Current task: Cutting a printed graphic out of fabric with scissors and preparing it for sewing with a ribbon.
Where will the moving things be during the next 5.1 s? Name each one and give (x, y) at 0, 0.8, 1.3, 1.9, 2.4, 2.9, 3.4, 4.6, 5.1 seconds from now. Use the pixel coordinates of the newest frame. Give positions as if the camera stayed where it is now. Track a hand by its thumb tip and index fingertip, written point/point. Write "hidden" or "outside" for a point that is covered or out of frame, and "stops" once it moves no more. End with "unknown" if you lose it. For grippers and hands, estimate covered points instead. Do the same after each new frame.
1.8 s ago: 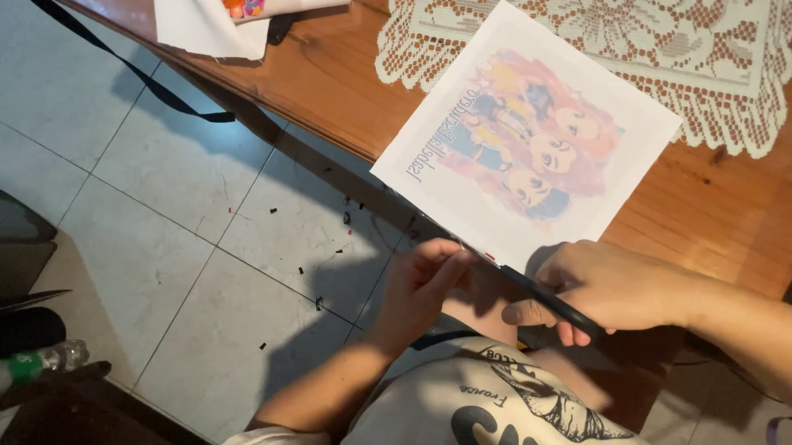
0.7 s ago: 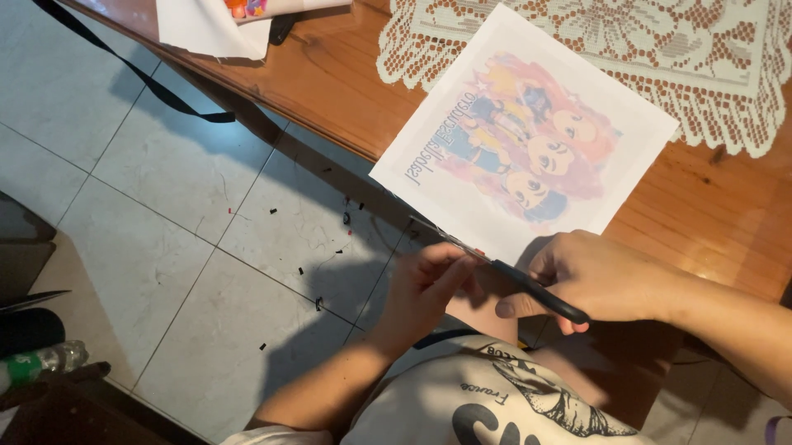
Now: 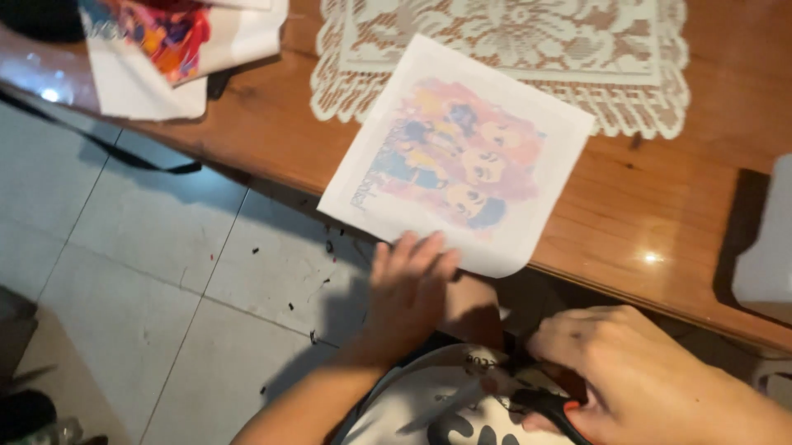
square white fabric panel printed with three cartoon girls: (455, 157) (487, 162) (509, 183) (511, 190) (518, 199) (523, 216) (524, 220) (525, 225) (657, 140)
black and red scissors: (495, 386) (616, 278) (571, 262) (565, 266) (572, 273) (571, 276) (568, 279) (619, 246) (743, 285)
left hand: (437, 266)/(454, 251) (499, 251)/(512, 234) (520, 254)/(537, 249) (520, 261)/(532, 250) (529, 263)/(539, 257) (532, 269)/(533, 263) (538, 273)/(548, 262) (541, 258)/(551, 250) (655, 258)/(634, 267)
right hand: (519, 425)/(541, 372) (607, 336)/(651, 307) (577, 318)/(612, 288) (578, 320)/(619, 302) (595, 316)/(647, 315) (611, 316)/(658, 321) (611, 320)/(650, 322) (603, 315)/(642, 294) (670, 322)/(705, 330)

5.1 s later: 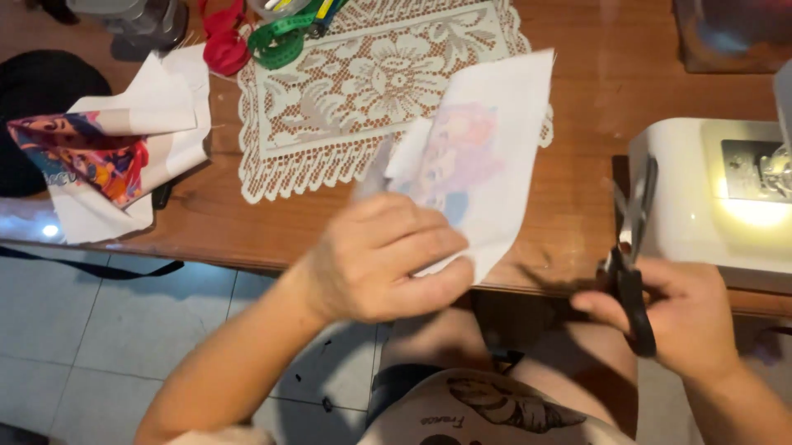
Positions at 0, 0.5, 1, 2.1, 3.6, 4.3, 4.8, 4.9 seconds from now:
square white fabric panel printed with three cartoon girls: (464, 167) (387, 185) (401, 220) (434, 240) (441, 250) (449, 259) (455, 262) (450, 257)
black and red scissors: (625, 257) (595, 283) (582, 290) (527, 292) (524, 302) (523, 306) (573, 314) (595, 307)
left hand: (474, 260)/(462, 271) (452, 300)/(438, 237) (466, 274)/(477, 263) (475, 291)/(480, 288) (475, 304)/(479, 296) (480, 314)/(478, 307) (452, 284)/(463, 271) (431, 253)/(435, 232)
right hand: (578, 305)/(611, 305) (560, 337)/(566, 319) (567, 344)/(602, 329) (548, 335)/(595, 326) (601, 335)/(604, 330) (597, 329)/(602, 330) (596, 322)/(591, 327) (603, 333)/(603, 315)

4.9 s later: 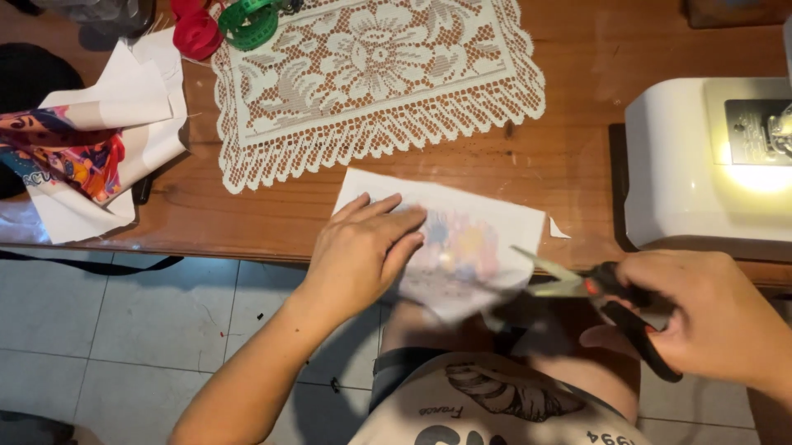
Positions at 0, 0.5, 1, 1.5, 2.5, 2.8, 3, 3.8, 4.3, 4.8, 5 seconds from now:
square white fabric panel printed with three cartoon girls: (439, 241) (428, 165) (390, 167) (407, 188) (425, 208) (426, 211) (423, 214) (429, 221) stops
black and red scissors: (592, 287) (613, 286) (614, 272) (556, 275) (509, 273) (514, 276) (519, 275) (515, 282) (516, 285) (515, 279) (548, 280)
left hand: (418, 238)/(423, 216) (451, 131)/(464, 97) (451, 275)/(450, 247) (457, 262)/(453, 251) (467, 287)/(478, 266) (463, 287)/(473, 278) (454, 279)/(451, 281) (463, 288)/(469, 279) (463, 289)/(461, 290) (467, 289)/(460, 291) (460, 282)/(460, 280)
right hand: (600, 314)/(600, 296) (593, 344)/(647, 332) (604, 335)/(669, 335) (601, 308)/(613, 304) (524, 315)/(579, 302) (533, 316)/(596, 304) (536, 317)/(599, 305) (585, 311)/(594, 308) (579, 305)/(596, 308) (535, 316)/(589, 304) (635, 311)/(617, 304)

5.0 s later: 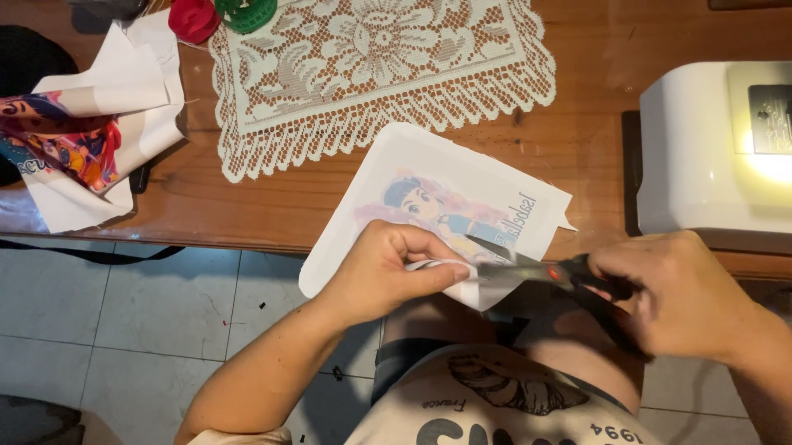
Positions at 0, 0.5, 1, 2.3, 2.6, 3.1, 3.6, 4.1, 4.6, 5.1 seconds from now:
square white fabric panel printed with three cartoon girls: (437, 216) (423, 149) (410, 143) (436, 191) (439, 194) (440, 204) (444, 214) (446, 220) (445, 223) (134, 327)
black and red scissors: (554, 272) (624, 260) (657, 276) (531, 268) (533, 267) (537, 276) (532, 281) (527, 285) (548, 290) (519, 300)
left hand: (464, 274)/(464, 272) (382, 145)/(420, 113) (533, 295)/(558, 241) (470, 269)/(483, 261) (474, 268)/(481, 261) (474, 275)/(469, 278) (475, 285)/(466, 285) (480, 292)/(473, 293) (469, 284)/(464, 286) (10, 273)/(2, 262)
right hand: (644, 304)/(625, 297) (610, 323)/(638, 307) (625, 333)/(669, 330) (540, 312)/(579, 289) (542, 313)/(597, 299) (556, 314)/(616, 308) (601, 305)/(614, 307) (602, 313)/(605, 312) (620, 313)/(617, 309) (506, 345)/(502, 301)

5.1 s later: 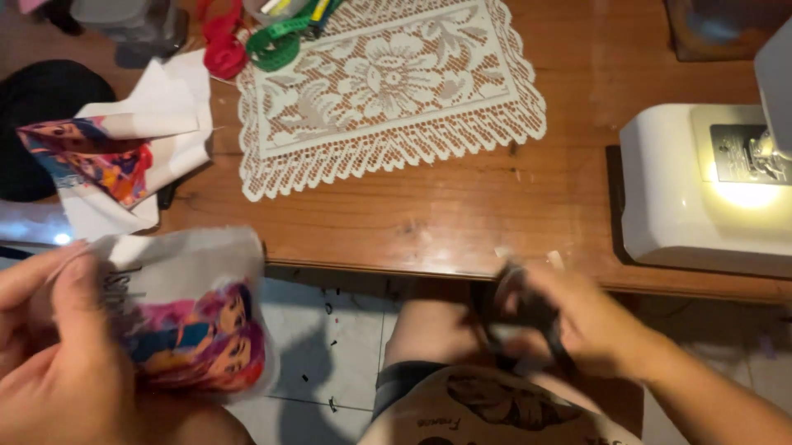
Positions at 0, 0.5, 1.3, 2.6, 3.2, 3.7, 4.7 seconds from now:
square white fabric panel printed with three cartoon girls: (173, 315) (290, 133) (457, 178) (461, 173) (458, 194) (454, 203) (455, 209)
black and red scissors: (517, 303) (527, 29) (517, 58) (546, 58) (514, 62) (514, 60) (520, 267)
left hand: (79, 259)/(74, 250) (166, 91)/(125, 74) (483, 301)/(473, 255) (539, 310)/(536, 245) (469, 255)/(471, 248) (450, 252)/(460, 244) (449, 277)/(459, 266)
right hand: (506, 346)/(502, 309) (547, 93)/(586, 80) (543, 87)/(558, 65) (580, 318)/(581, 308) (535, 103)/(548, 77) (518, 102)/(559, 84) (582, 314)/(589, 280)

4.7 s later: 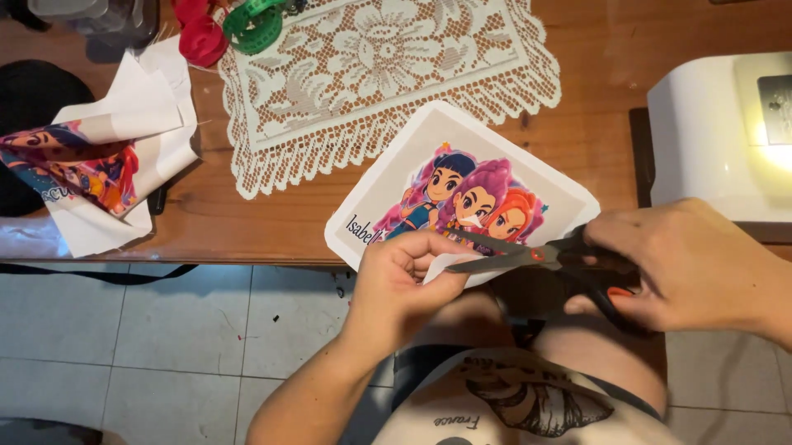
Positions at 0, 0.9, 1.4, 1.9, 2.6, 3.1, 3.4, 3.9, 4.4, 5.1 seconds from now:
square white fabric panel printed with three cartoon girls: (464, 198) (480, 206) (482, 211) (476, 211) (471, 205) (470, 202) (480, 199) (458, 223) (470, 170) (529, 179)
black and red scissors: (538, 255) (535, 267) (534, 272) (563, 316) (624, 215) (523, 18) (520, 19) outside stops
left hand: (461, 272)/(471, 260) (474, 275)/(486, 269) (489, 284)/(494, 281) (470, 261)/(469, 265) (490, 274)/(502, 221) (504, 272)/(498, 196) (521, 262)/(514, 184) (477, 281)/(475, 221) (503, 287)/(522, 258) outside
right hand: (607, 299)/(613, 262) (596, 299)/(610, 276) (577, 313)/(617, 283) (670, 343)/(640, 306) (669, 271)/(682, 219) (564, 35)/(571, 18) (549, 33)/(544, 34) outside outside outside

